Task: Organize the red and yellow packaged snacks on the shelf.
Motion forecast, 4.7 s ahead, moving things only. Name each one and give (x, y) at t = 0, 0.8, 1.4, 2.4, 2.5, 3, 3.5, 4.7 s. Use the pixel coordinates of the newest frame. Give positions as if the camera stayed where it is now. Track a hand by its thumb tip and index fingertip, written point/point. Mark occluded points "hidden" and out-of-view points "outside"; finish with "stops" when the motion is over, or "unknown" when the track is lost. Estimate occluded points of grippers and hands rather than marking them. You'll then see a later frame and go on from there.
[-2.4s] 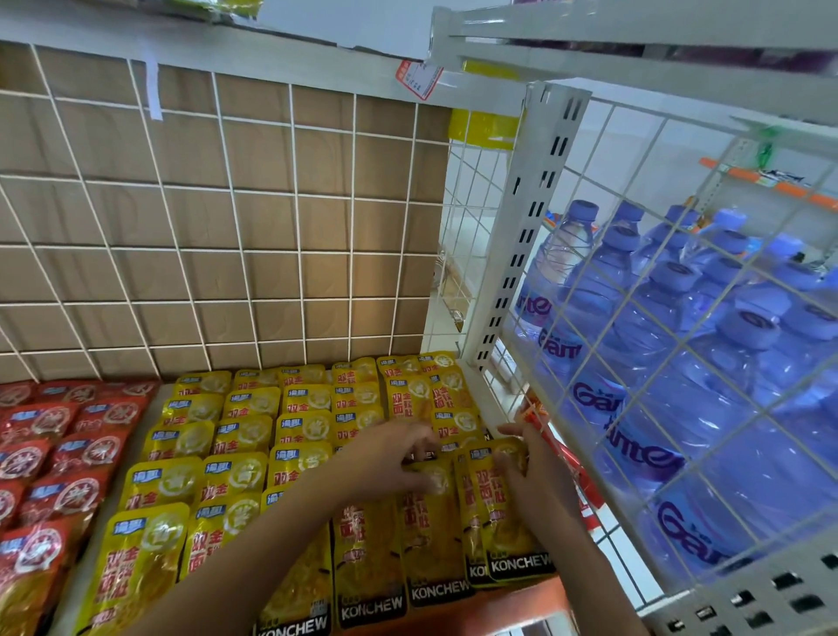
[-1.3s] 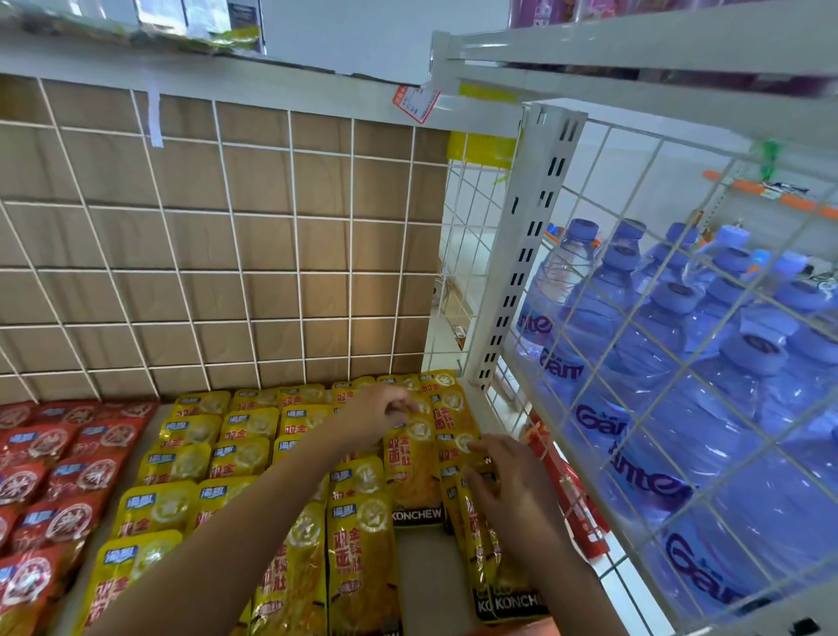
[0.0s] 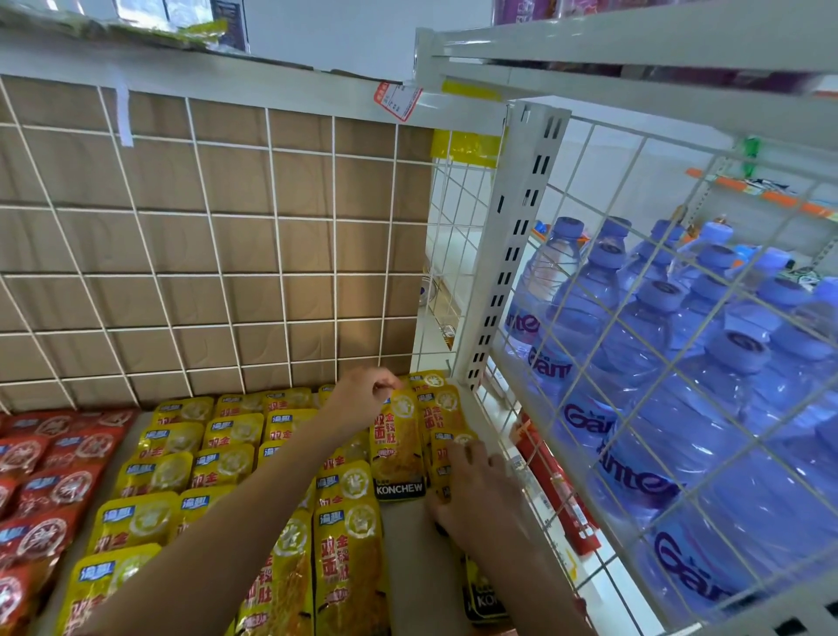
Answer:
yellow KONCHEW snack packet: (395, 442) (403, 455) (404, 474) (401, 476) (400, 476) (401, 477) (398, 478) (408, 480)
yellow KONCHEW snack packet: (479, 564) (487, 562) (482, 561) (478, 546) (478, 546) (478, 546) (478, 546) (486, 532)
left hand: (386, 384)/(401, 384) (392, 405)/(398, 402) (386, 417)/(394, 413) (386, 387)/(387, 372) (389, 386)/(384, 367) (392, 397)/(386, 374) (372, 385)/(380, 373) (400, 405)/(405, 396)
right hand: (430, 481)/(446, 438) (431, 474)/(446, 426) (436, 455)/(445, 438) (394, 488)/(397, 416) (393, 489)/(396, 415) (392, 491)/(395, 417) (391, 489)/(397, 416) (428, 432)/(435, 397)

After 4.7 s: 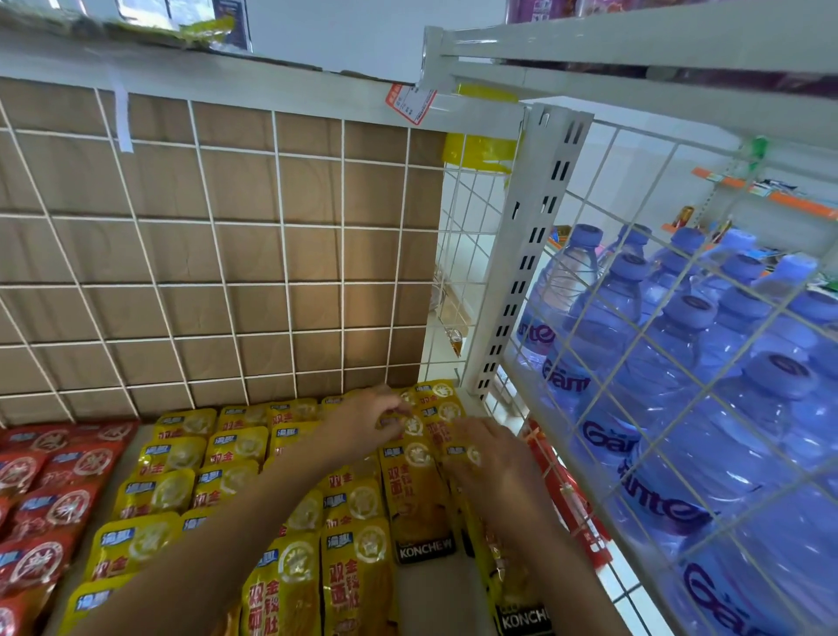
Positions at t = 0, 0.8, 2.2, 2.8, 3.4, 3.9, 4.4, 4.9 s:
yellow KONCHEW snack packet: (419, 500) (422, 510) (421, 537) (429, 564) (410, 502) stops
yellow KONCHEW snack packet: (503, 557) (507, 552) (491, 531) (504, 559) (506, 562) (445, 583) (434, 592) (431, 597)
left hand: (409, 419)/(413, 408) (426, 507)/(436, 439) (403, 468)/(406, 465) (411, 493)/(399, 482) (406, 473)/(395, 479) (394, 456)/(392, 458) (398, 469)/(393, 471) (395, 464)/(391, 467)
right hand: (440, 449)/(447, 412) (486, 513)/(511, 472) (470, 548)/(489, 496) (500, 517)/(514, 511) (501, 516)/(514, 511) (449, 538)/(466, 537) (439, 549)/(454, 545) (438, 551)/(452, 544)

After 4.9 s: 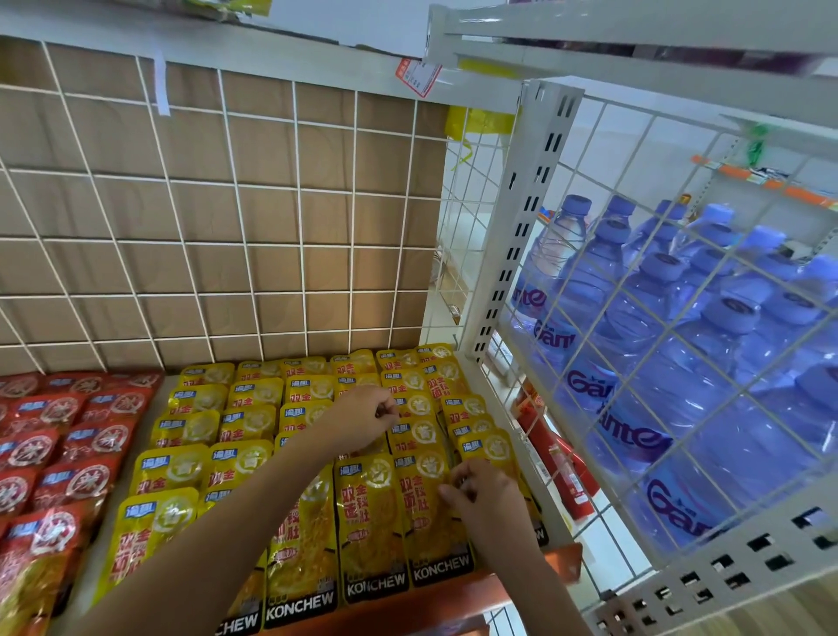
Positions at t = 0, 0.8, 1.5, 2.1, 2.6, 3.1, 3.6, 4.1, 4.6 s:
left hand: (398, 412)/(395, 415) (383, 428)/(388, 393) (390, 453)/(367, 458) (385, 454)/(359, 451) (382, 465)/(361, 456) (372, 473)/(347, 464) (376, 481)/(356, 465) (374, 477)/(355, 467) (373, 484)/(358, 460)
right hand: (437, 482)/(449, 476) (442, 434)/(441, 427) (432, 444)/(430, 439) (420, 416)/(413, 399) (395, 420)/(400, 417) (366, 427)/(381, 424) (369, 426)/(381, 428) (373, 424)/(387, 430) (380, 410)/(386, 414)

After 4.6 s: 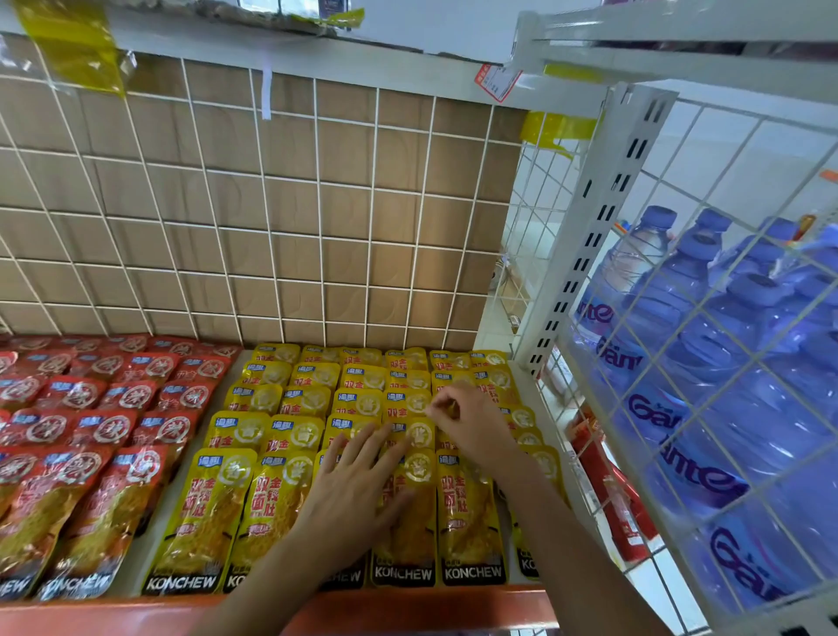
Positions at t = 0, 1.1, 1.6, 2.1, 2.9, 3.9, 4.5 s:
left hand: (411, 476)/(400, 452) (467, 526)/(459, 472) (474, 504)/(459, 459) (478, 476)/(469, 422) (474, 479)/(472, 419) (477, 409)/(475, 370) (481, 402)/(475, 362)
right hand: (426, 407)/(432, 412) (473, 410)/(480, 419) (471, 401)/(478, 408) (461, 394)/(466, 395) (465, 383)/(473, 394) (502, 370)/(497, 357) (503, 370)/(500, 367)

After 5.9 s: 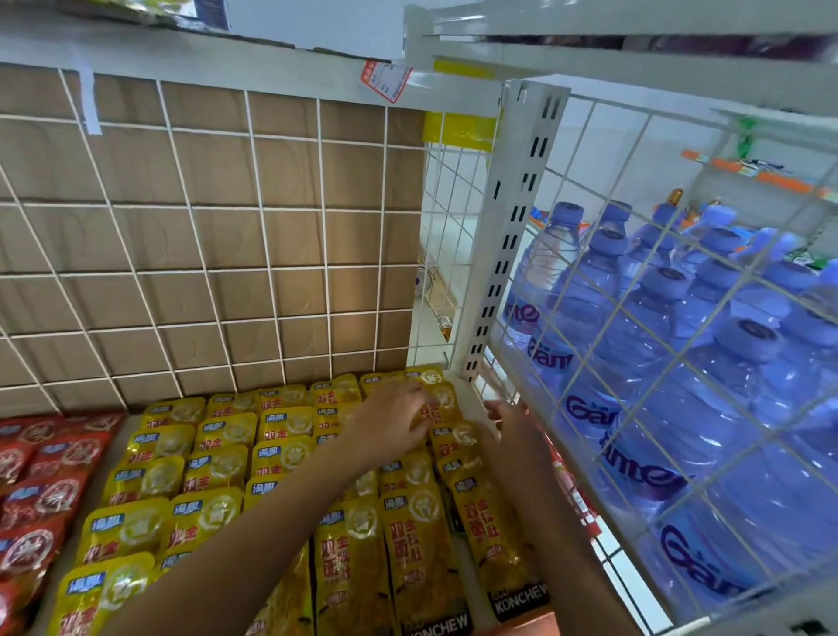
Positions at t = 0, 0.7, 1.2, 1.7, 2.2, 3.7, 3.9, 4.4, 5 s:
yellow KONCHEW snack packet: (494, 538) (493, 538) (493, 536) (491, 536) (488, 522) (494, 530) (487, 542) stops
left hand: (436, 414)/(440, 393) (452, 439)/(454, 408) (448, 423)/(443, 411) (442, 409)/(440, 406) (439, 410)/(439, 406) (450, 448)/(447, 442) (447, 446)/(443, 441) (448, 445)/(445, 439) (422, 454)/(423, 441)
right hand: (474, 414)/(483, 396) (461, 488)/(487, 446) (459, 489)/(480, 448) (457, 485)/(480, 445) (462, 470)/(483, 441) (484, 491)/(505, 448) (475, 501)/(483, 455) stops

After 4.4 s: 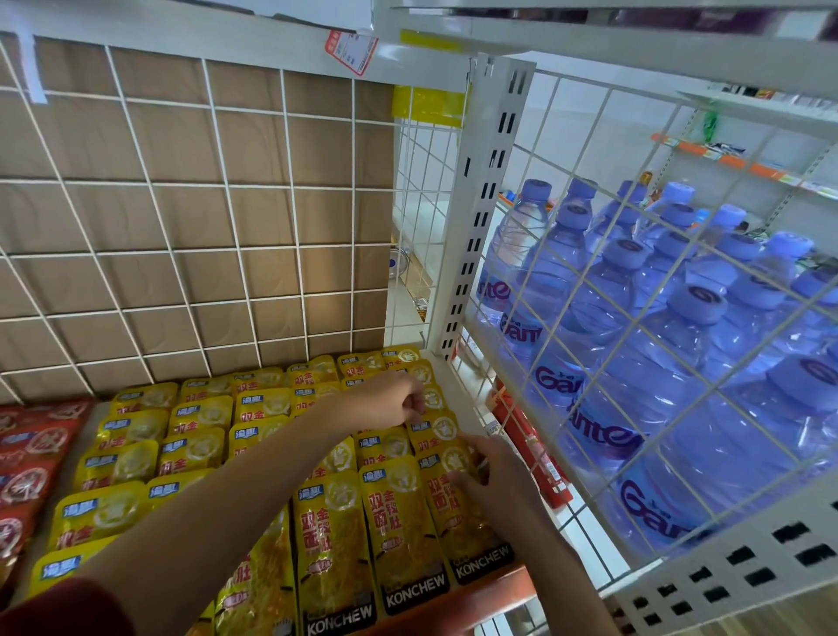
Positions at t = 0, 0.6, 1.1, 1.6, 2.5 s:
left hand: (424, 419)/(421, 413) (399, 428)/(400, 416) (385, 431)/(378, 422) (378, 423)/(364, 426) (406, 416)/(410, 399)
right hand: (448, 465)/(453, 422) (448, 465)/(454, 424) (391, 496)/(395, 452) (392, 496)/(397, 450) (441, 475)/(445, 432)

